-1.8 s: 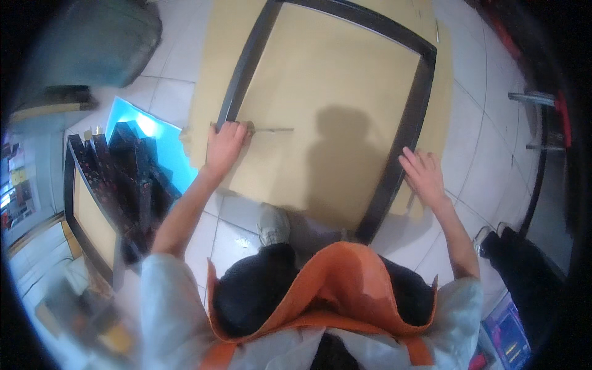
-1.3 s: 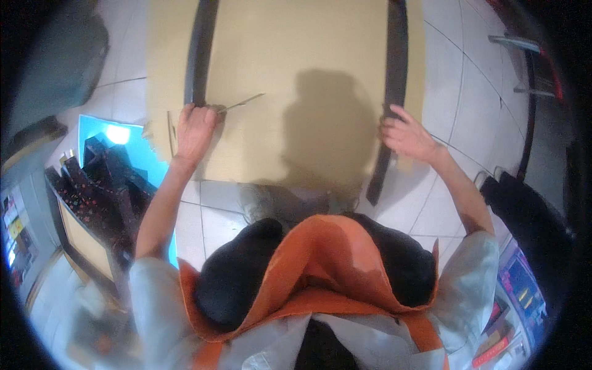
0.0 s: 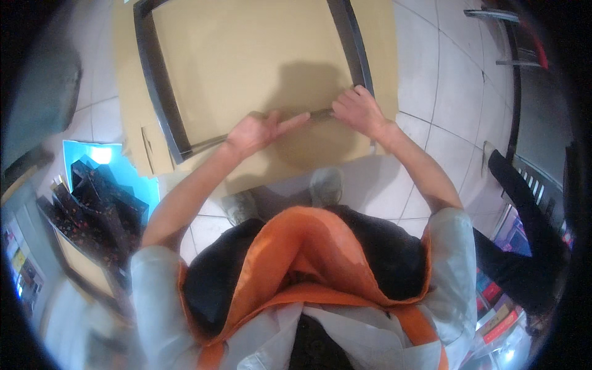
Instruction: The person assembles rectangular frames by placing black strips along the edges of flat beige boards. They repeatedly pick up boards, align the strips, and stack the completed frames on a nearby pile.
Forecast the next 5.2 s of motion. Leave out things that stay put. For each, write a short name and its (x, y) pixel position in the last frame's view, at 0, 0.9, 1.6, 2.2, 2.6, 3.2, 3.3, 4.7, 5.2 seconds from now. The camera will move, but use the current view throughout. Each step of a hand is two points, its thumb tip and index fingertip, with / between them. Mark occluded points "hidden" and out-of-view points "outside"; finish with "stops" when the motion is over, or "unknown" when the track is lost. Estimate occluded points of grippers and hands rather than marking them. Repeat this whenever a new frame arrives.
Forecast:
black-edged cardboard box tray: (254, 55) (250, 50) (233, 53) (226, 51) (226, 50) (236, 51) (238, 51) (218, 62) (199, 58)
left hand: (268, 124)/(304, 116) (272, 128)/(308, 123) (243, 98)/(248, 96) (242, 150)/(225, 139) (222, 158)/(204, 147) (215, 162)/(201, 148) (215, 161)/(199, 146) (201, 149)/(186, 138) (173, 158)/(161, 150)
right hand: (335, 114)/(341, 110) (342, 153)/(337, 139) (331, 111)/(317, 93) (337, 110)/(335, 94) (351, 105)/(348, 85) (349, 110)/(351, 89) (348, 108)/(349, 85) (354, 111)/(352, 83) (368, 78)/(369, 64)

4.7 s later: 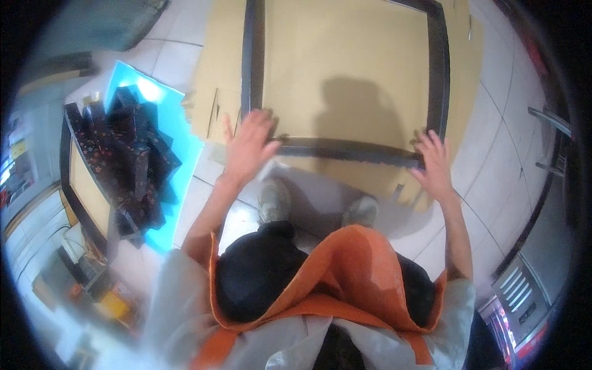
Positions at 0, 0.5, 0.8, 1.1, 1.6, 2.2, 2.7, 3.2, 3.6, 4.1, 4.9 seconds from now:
black-edged cardboard box tray: (344, 74) (329, 59) (190, 55) (47, 173) (77, 179) (76, 191) stops
black-edged cardboard box tray: hidden (313, 51) (313, 51) (313, 51) (313, 51) (351, 48) (358, 59) (383, 79) (370, 78) (357, 73) (358, 83)
left hand: (275, 138)/(261, 120) (245, 134)/(231, 119) (169, 180)/(176, 156) (91, 224)/(95, 207) (96, 210)/(104, 194) (225, 78)/(208, 76) (199, 109)/(203, 101) (245, 132)/(238, 101) (265, 109)/(244, 83) (217, 102)/(212, 88) (246, 113)/(228, 90)
right hand: (415, 166)/(425, 142) (440, 145)/(443, 131) (402, 125)/(417, 97) (185, 97)/(180, 28) (369, 111)/(362, 104) (449, 139)/(458, 137) (464, 147)/(465, 141) (449, 147)/(460, 127) (430, 137)/(437, 130) (452, 154)/(461, 136) (422, 137)/(433, 124)

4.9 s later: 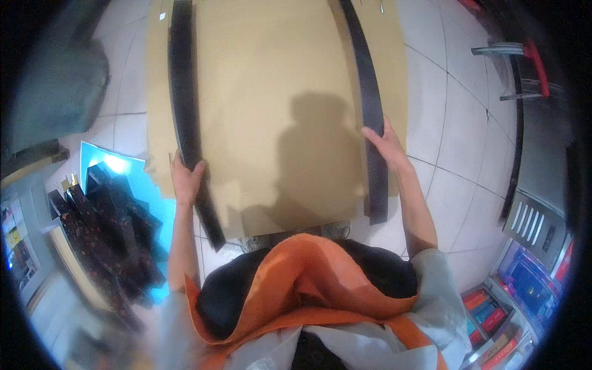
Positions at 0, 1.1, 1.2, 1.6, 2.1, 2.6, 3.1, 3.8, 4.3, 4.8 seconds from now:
black-edged cardboard box tray: (276, 106) (266, 146) (266, 145) (295, 127) (287, 115) (282, 116) (281, 115) (279, 107) (269, 99) (256, 106)
left hand: (200, 163)/(180, 148) (217, 222)/(226, 206) (216, 217)/(222, 201) (244, 190)/(239, 184) (263, 176)/(276, 159) (288, 177)/(320, 178) (284, 174)/(316, 168) (287, 176)/(318, 176) (290, 163)/(298, 153) (261, 194)/(262, 177)
right hand: (363, 127)/(372, 110) (378, 121)/(366, 98) (384, 121)/(374, 102) (406, 167)/(387, 156) (356, 152)/(354, 147) (341, 170)/(338, 166) (360, 171)/(363, 165) (351, 194)/(344, 177) (336, 171)/(320, 159) (335, 164)/(322, 149)

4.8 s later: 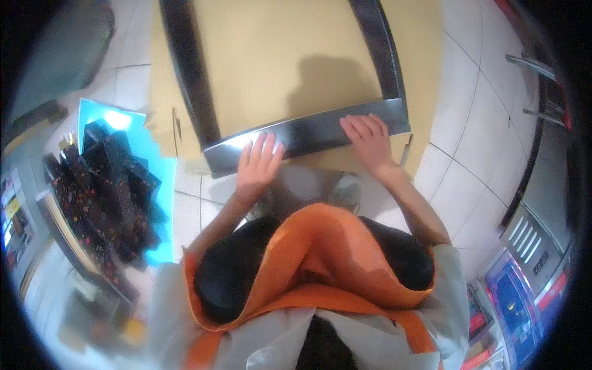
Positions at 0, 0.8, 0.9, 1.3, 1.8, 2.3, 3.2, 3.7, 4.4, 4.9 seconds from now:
black-edged cardboard box tray: (282, 60) (283, 47) (283, 45) (281, 47) (294, 53) (302, 75) (317, 60) (314, 60) (308, 61) (304, 64)
left hand: (271, 159)/(274, 140) (239, 165)/(224, 152) (239, 164)/(224, 151) (241, 162)/(226, 136) (258, 170)/(252, 164) (239, 151)/(229, 124) (244, 148)/(262, 132) (224, 144)/(229, 134) (289, 139)/(319, 131) (322, 132)/(357, 142)
right hand: (355, 136)/(344, 119) (382, 133)/(384, 117) (382, 133)/(383, 117) (381, 132)/(380, 110) (363, 142)/(368, 129) (428, 23)/(440, 7) (427, 128)/(427, 122) (423, 122)/(413, 109) (385, 131)/(385, 125) (376, 143)/(375, 139)

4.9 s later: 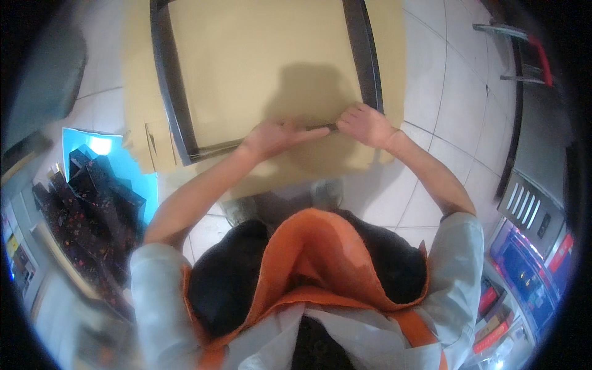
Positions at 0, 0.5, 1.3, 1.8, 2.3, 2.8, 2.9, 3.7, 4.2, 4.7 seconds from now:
black-edged cardboard box tray: (264, 63) (270, 67) (259, 58) (249, 59) (249, 56) (244, 56) (244, 57) (28, 192) (63, 290) (51, 274)
left hand: (291, 127)/(327, 130) (283, 133)/(320, 132) (285, 120)/(298, 108) (234, 161)/(226, 141) (219, 158)/(199, 146) (199, 159)/(177, 134) (180, 158)/(164, 145) (113, 242)/(112, 218) (93, 309)/(93, 298) (122, 221)/(99, 217)
right hand: (348, 130)/(347, 125) (356, 178)/(347, 175) (341, 135)/(332, 117) (340, 139)/(341, 124) (353, 133)/(357, 115) (351, 129)/(356, 96) (369, 108)/(379, 86) (237, 93)/(243, 24) (243, 79)/(237, 57) (383, 70)/(390, 62)

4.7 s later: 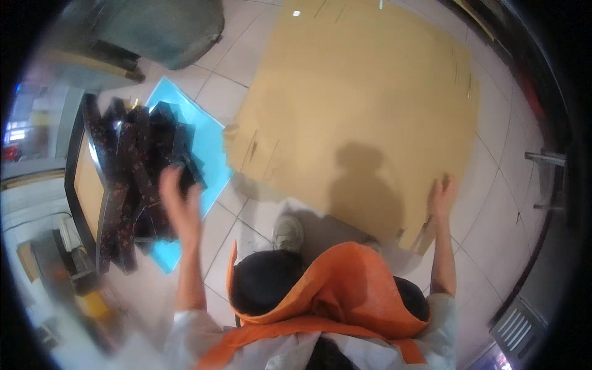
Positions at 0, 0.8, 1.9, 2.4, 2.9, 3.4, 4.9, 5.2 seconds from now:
black-edged cardboard box tray: (361, 116) (358, 119) (363, 146) (365, 147) (368, 154) (366, 164) (364, 142) (367, 145)
left hand: (188, 188)/(171, 170) (248, 103)/(245, 103) (281, 135)/(279, 131) (294, 141)/(283, 131) (298, 144)/(305, 121) (268, 200)/(289, 189) (348, 192)/(374, 202) (347, 196)/(374, 202)
right hand: (436, 179)/(444, 174) (448, 186)/(453, 182) (430, 184)/(442, 180) (419, 179)/(446, 164) (431, 183)/(443, 168) (436, 189)/(444, 174) (388, 211)/(388, 207) (390, 214)/(395, 207)

